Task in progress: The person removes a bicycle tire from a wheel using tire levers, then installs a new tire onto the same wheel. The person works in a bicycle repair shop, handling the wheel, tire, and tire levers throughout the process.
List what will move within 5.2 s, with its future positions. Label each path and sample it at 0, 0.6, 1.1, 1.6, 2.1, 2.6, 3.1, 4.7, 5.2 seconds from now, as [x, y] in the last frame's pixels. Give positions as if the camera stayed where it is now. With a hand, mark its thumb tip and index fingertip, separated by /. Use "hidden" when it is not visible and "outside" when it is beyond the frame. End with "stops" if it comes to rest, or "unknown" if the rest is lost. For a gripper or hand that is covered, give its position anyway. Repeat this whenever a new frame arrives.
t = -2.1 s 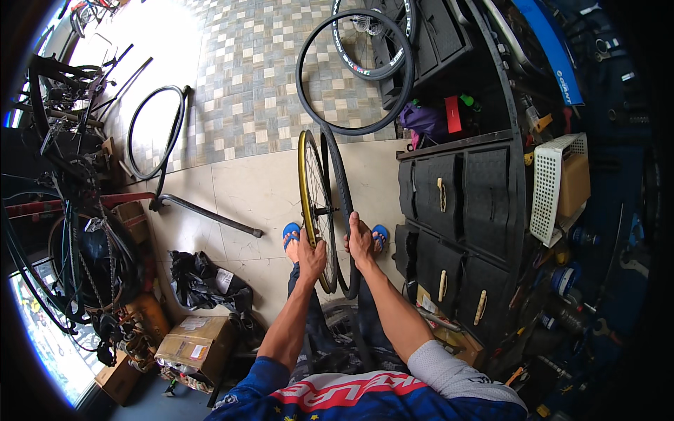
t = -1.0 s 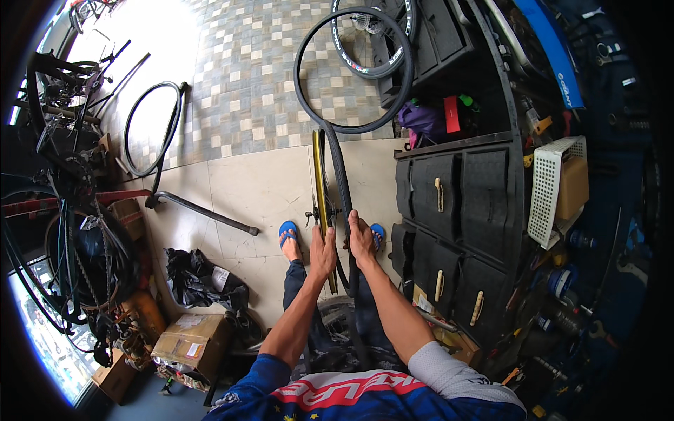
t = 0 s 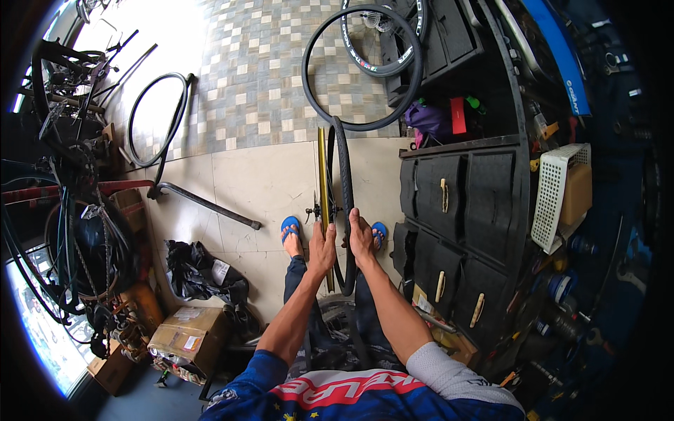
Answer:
bicycle wheel with yellow rim tape: [324, 210] [324, 206] [327, 206] [329, 206] [330, 206] [331, 207] [333, 206] [331, 202] [334, 192]
black treaded bicycle tire: [343, 205] [344, 205] [344, 205] [346, 206] [346, 205] [347, 205] [353, 201] [347, 195] [356, 182]
left hand: [330, 224]/[328, 229] [321, 208]/[331, 215] [323, 209]/[333, 213] [326, 211]/[332, 221] [326, 212]/[331, 223] [330, 214]/[333, 222] [341, 211]/[342, 212] [329, 189]/[345, 192] [344, 174]/[360, 175]
right hand: [355, 208]/[345, 224] [357, 206]/[348, 223] [357, 206]/[345, 221] [358, 206]/[346, 224] [358, 205]/[347, 224] [356, 204]/[351, 212] [365, 202]/[355, 209] [367, 212]/[351, 222] [379, 192]/[367, 201]

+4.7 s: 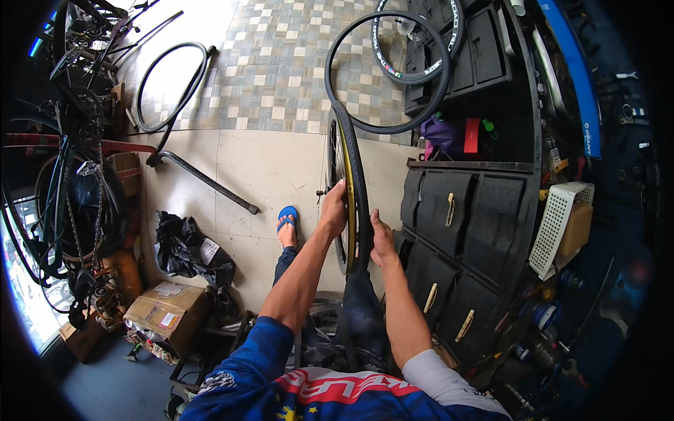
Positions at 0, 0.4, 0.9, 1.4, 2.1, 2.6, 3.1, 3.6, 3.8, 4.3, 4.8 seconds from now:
bicycle wheel with yellow rim tape: [341, 194] [345, 185] [354, 182] [356, 183] [313, 203] [334, 189] [352, 181] [349, 173] [348, 172] [346, 170] [334, 163]
black treaded bicycle tire: [358, 189] [370, 179] [381, 178] [381, 179] [307, 204] [330, 191] [368, 176] [363, 167] [361, 165] [355, 162] [341, 157]
left hand: [341, 181]/[356, 186] [359, 168]/[374, 172] [381, 162]/[393, 170] [380, 163]/[391, 169] [255, 212]/[265, 215] [283, 179]/[309, 184] [346, 158]/[366, 171] [336, 140]/[358, 149] [333, 136]/[355, 143] [323, 130]/[342, 134] [295, 120]/[314, 117]
right hand: [376, 210]/[357, 217] [392, 192]/[377, 199] [413, 190]/[394, 196] [412, 191]/[395, 196] [278, 245]/[286, 243] [337, 205]/[342, 225] [398, 194]/[383, 211] [373, 224]/[383, 221] stops

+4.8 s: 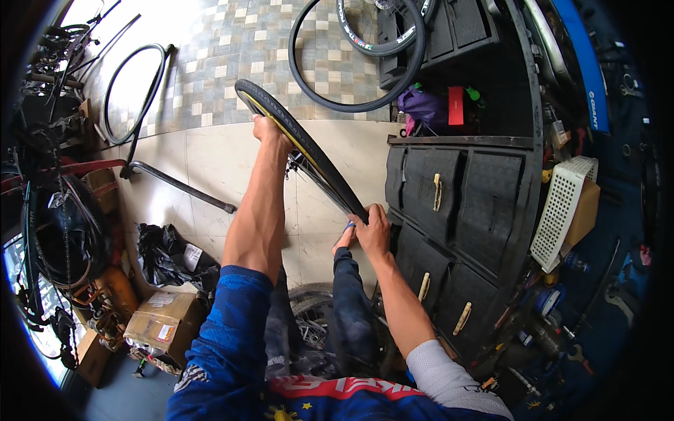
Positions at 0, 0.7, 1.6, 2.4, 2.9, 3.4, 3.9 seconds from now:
bicycle wheel with yellow rim tape: [299, 158] [284, 147] [365, 217] [389, 231] [418, 182] stops
black treaded bicycle tire: [305, 149] [287, 141] [371, 215] [394, 230] [419, 178] stops
black bicycle tire: [357, 48] [357, 48] [357, 48] [357, 48] [358, 42] [346, 51] [335, 67]
bicycle wheel with white lettering: [384, 7] [384, 7] [384, 7] [384, 7] [384, 7] outside outside
left hand: [252, 115]/[273, 108] [266, 134]/[279, 136] [245, 250]/[242, 236] [194, 242]/[193, 239] [283, 84]/[279, 87] outside outside
right hand: [348, 217]/[365, 211] [343, 203]/[351, 190] [387, 251]/[395, 245] [407, 248]/[436, 242] [402, 75]/[417, 66] [393, 68]/[410, 72] [365, 79]/[368, 79]

